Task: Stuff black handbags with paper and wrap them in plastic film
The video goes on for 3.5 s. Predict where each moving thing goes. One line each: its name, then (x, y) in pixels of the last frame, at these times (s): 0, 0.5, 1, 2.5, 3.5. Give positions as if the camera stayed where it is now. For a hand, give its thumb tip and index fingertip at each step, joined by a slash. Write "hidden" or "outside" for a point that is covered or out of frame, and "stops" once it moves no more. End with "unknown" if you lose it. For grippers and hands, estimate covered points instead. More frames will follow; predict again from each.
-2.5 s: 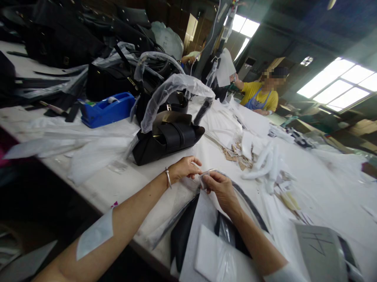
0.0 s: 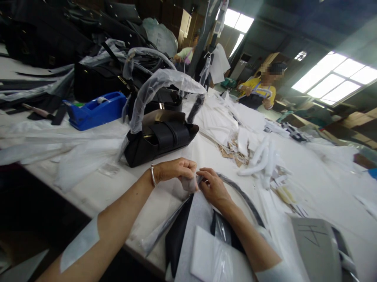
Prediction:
black handbag wrapped in white paper and foam: (213, 240) (216, 239) (221, 240) (219, 218) (220, 192)
left hand: (195, 179)/(190, 175) (186, 165)/(186, 162) (202, 178)/(209, 173) (198, 176)/(207, 172) (200, 174)/(207, 172)
right hand: (203, 183)/(194, 174) (211, 184)/(203, 171) (234, 212)/(227, 201) (234, 157)/(238, 151) (244, 160)/(246, 156)

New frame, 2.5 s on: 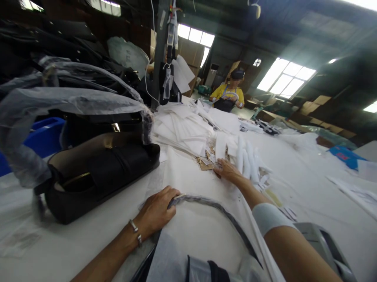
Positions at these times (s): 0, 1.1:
black handbag wrapped in white paper and foam: (200, 270) (200, 226)
right hand: (215, 168)/(218, 160) (226, 168)/(228, 163)

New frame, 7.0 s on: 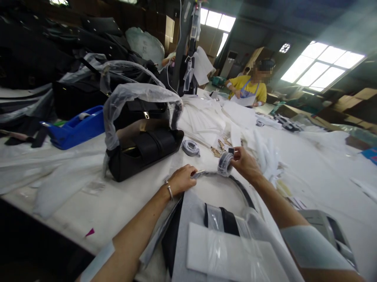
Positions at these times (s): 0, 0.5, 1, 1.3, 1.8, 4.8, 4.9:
black handbag wrapped in white paper and foam: (223, 237) (220, 241) (223, 247) (222, 249) (221, 248) (224, 257) (224, 257)
coiled strap in plastic film: (225, 164) (207, 190) (209, 192) (206, 197) stops
bunch of white paper strips: hidden hidden hidden hidden hidden (332, 192) (324, 187)
left hand: (193, 181)/(199, 176) (191, 185)/(201, 175) (206, 185)/(201, 179) (202, 185)/(200, 181) stops
right hand: (231, 160)/(231, 151) (208, 184)/(203, 178) (203, 183)/(204, 179) (203, 188)/(203, 183) (204, 187)/(203, 183) (336, 186)/(339, 192) (325, 192)/(328, 197)

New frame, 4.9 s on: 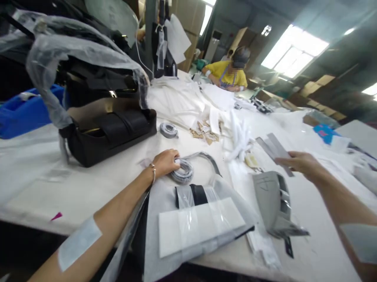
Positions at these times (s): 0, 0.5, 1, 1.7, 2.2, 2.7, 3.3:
bunch of white paper strips: (274, 152) (225, 168) (222, 167) stops
white strip with brown backing: hidden hidden hidden (224, 170) (231, 156) (198, 165) (183, 175)
right hand: (275, 156)/(277, 160) (226, 171)/(226, 170) (229, 166)/(228, 167) (222, 174)/(223, 170) (230, 162)/(228, 162) (198, 168)/(199, 166) (185, 182)/(183, 184)

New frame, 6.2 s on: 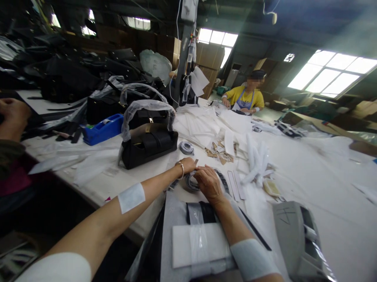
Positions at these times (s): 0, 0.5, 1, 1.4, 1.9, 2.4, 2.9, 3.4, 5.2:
coiled strap in plastic film: (192, 182) (196, 185) (199, 188) (201, 192) (200, 195) (198, 196) (194, 193) stops
white strip with brown backing: (198, 167) (198, 168) (201, 174) (203, 176) (201, 183) (199, 182) hidden hidden (195, 181)
left hand: (201, 165)/(199, 161) (197, 170)/(194, 172) (200, 175)/(200, 176) (204, 183)/(202, 176) (203, 191)/(202, 183) (202, 190)/(202, 183) (198, 183)/(198, 181) (198, 179)/(196, 182) (198, 181)/(194, 180)
right hand: (196, 175)/(194, 176) (198, 174)/(199, 176) (200, 178)/(201, 176) (203, 181)/(207, 181) (203, 184)/(206, 186) (206, 184)/(202, 185) (200, 187)/(194, 183) (191, 196)/(194, 179) outside

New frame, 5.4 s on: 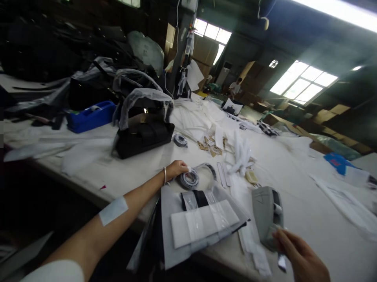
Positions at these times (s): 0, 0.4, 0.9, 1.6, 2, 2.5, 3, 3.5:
black handbag wrapped in white paper and foam: (197, 213) (197, 213) (197, 213) (197, 213) (197, 213) (197, 213) (197, 213) (208, 203)
piece of clear tape: (273, 227) (193, 168) (189, 171) hidden hidden hidden hidden hidden
right hand: (275, 235)/(275, 234) (191, 169)/(197, 165) (187, 171)/(194, 172) (191, 174)/(189, 171) (184, 167)/(186, 167) (181, 169)/(185, 169) (181, 171)/(182, 166) (240, 220)/(238, 222)

